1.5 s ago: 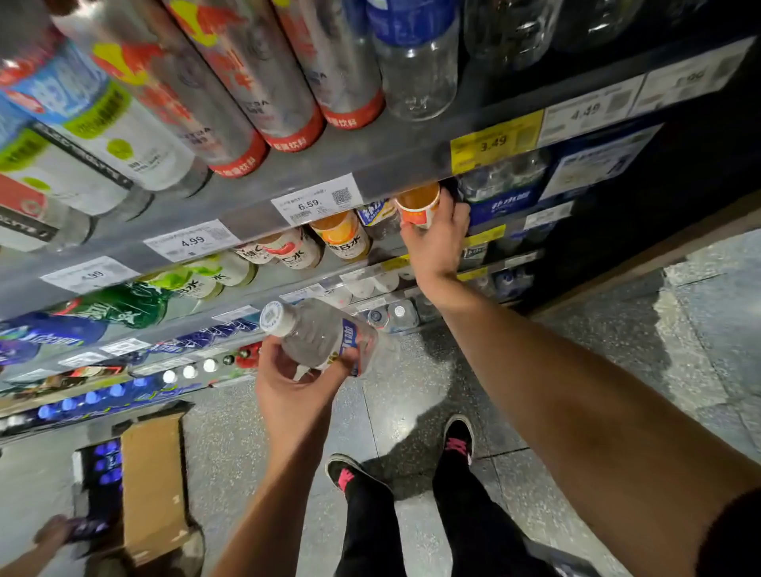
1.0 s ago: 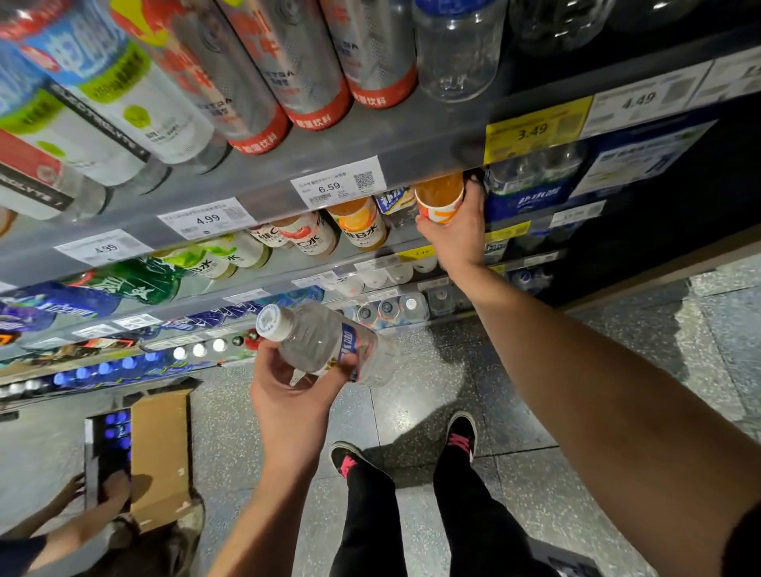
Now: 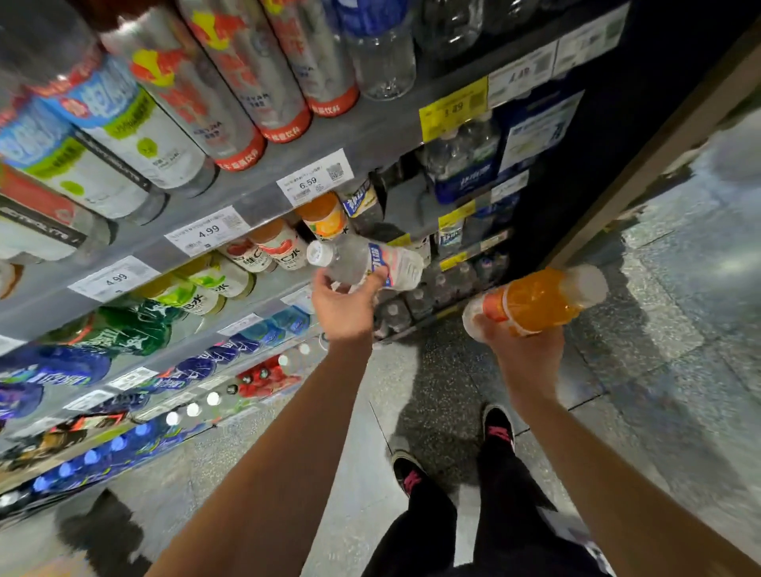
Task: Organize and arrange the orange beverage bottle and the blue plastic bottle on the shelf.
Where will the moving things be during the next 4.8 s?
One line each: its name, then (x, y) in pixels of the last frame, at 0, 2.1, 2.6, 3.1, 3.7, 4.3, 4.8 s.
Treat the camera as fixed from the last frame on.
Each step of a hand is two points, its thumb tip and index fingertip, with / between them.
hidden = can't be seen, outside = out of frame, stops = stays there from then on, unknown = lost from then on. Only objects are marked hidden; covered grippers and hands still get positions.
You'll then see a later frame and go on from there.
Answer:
orange beverage bottle: (531, 303) (112, 410) outside outside outside outside outside
left hand: (382, 274)/(352, 268) (11, 558)/outside outside outside outside outside outside

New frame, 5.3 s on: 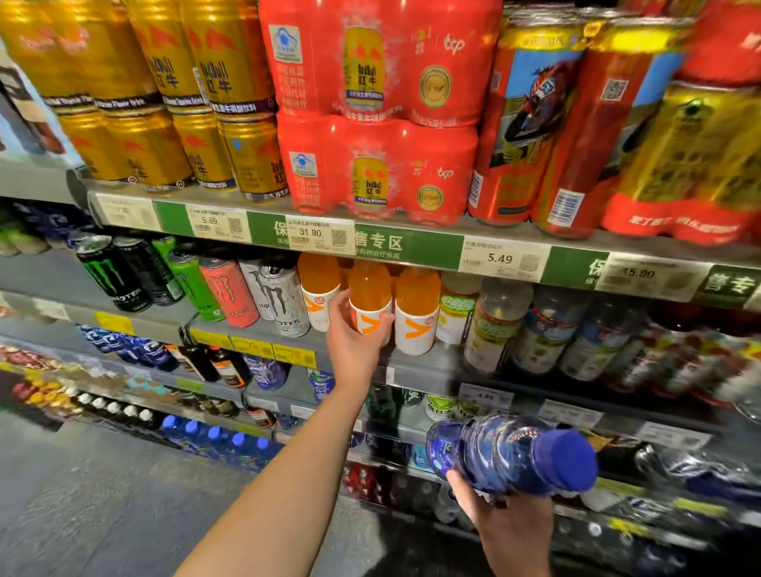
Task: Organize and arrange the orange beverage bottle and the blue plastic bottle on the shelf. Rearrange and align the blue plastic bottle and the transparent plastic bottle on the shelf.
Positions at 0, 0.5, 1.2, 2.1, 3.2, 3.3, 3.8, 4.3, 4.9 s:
blue plastic bottle with blue cap: (505, 456) (491, 449) (259, 438) (286, 367) (294, 375) (294, 375) (294, 375) (294, 375) hidden
left hand: (389, 319)/(354, 296) (380, 323)/(355, 318) (281, 476)/(254, 442) (299, 383)/(281, 366) (340, 432)/(330, 418) (357, 439)/(346, 422) (487, 478)/(469, 461) (635, 488)/(614, 459) outside
right hand: (438, 476)/(474, 444) (433, 489)/(464, 455) (267, 485)/(288, 440) (361, 402)/(393, 398) (381, 430)/(395, 432) (398, 437)/(416, 441) (542, 479)/(552, 478) (676, 487)/(683, 492) outside

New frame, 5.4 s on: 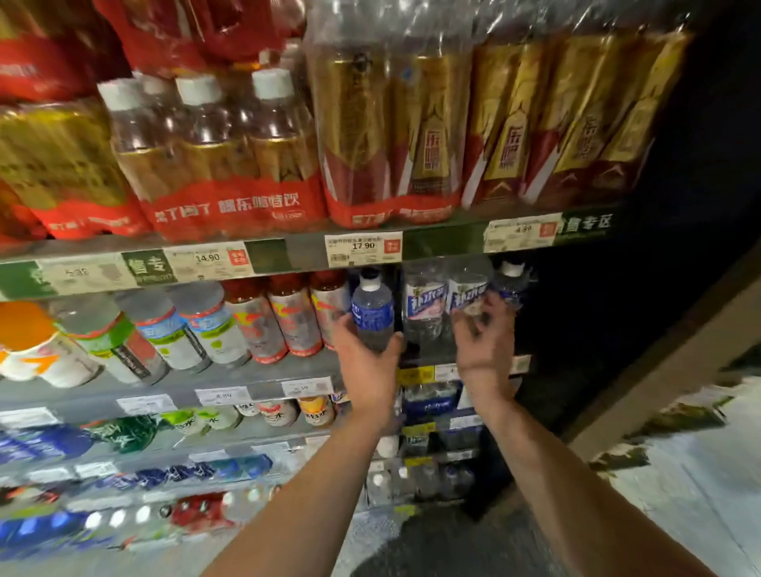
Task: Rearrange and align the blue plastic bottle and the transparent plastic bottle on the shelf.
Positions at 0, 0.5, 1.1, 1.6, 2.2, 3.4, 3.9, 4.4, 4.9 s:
blue-label bottle with white cap: (372, 312) (381, 307) (378, 323) (306, 351) (254, 381) (470, 307) (461, 304) (460, 302) (459, 297)
clear bottle with pink and blue label: (468, 294) (469, 292) (476, 294) (466, 328) (377, 303) (376, 309) stops
left hand: (399, 335)/(356, 314) (410, 318)/(366, 310) (409, 337)/(362, 312) (336, 361)/(298, 343) (281, 398)/(248, 369) (494, 323)/(454, 303) (492, 323)/(448, 311) (448, 331)/(437, 317) (468, 315)/(441, 315)
right hand: (452, 305)/(478, 297) (446, 295)/(485, 282) (454, 312)/(487, 296) (439, 361)/(478, 336) (364, 313)/(391, 303) (494, 319)/(523, 290) (496, 323)/(513, 297) stops

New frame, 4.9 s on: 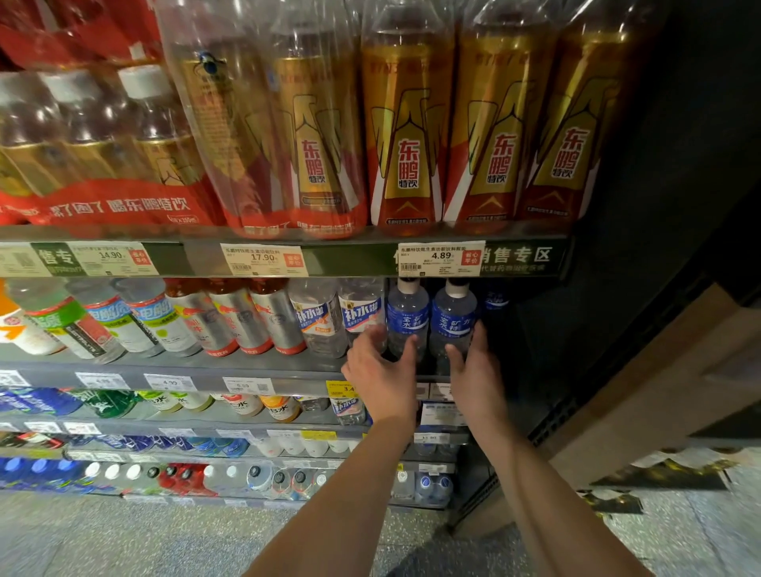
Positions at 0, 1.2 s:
blue-label bottle with white cap: (453, 319) (414, 320)
left hand: (414, 335)/(387, 331) (253, 364)/(222, 347)
right hand: (450, 345)/(475, 318) (309, 359)/(335, 338)

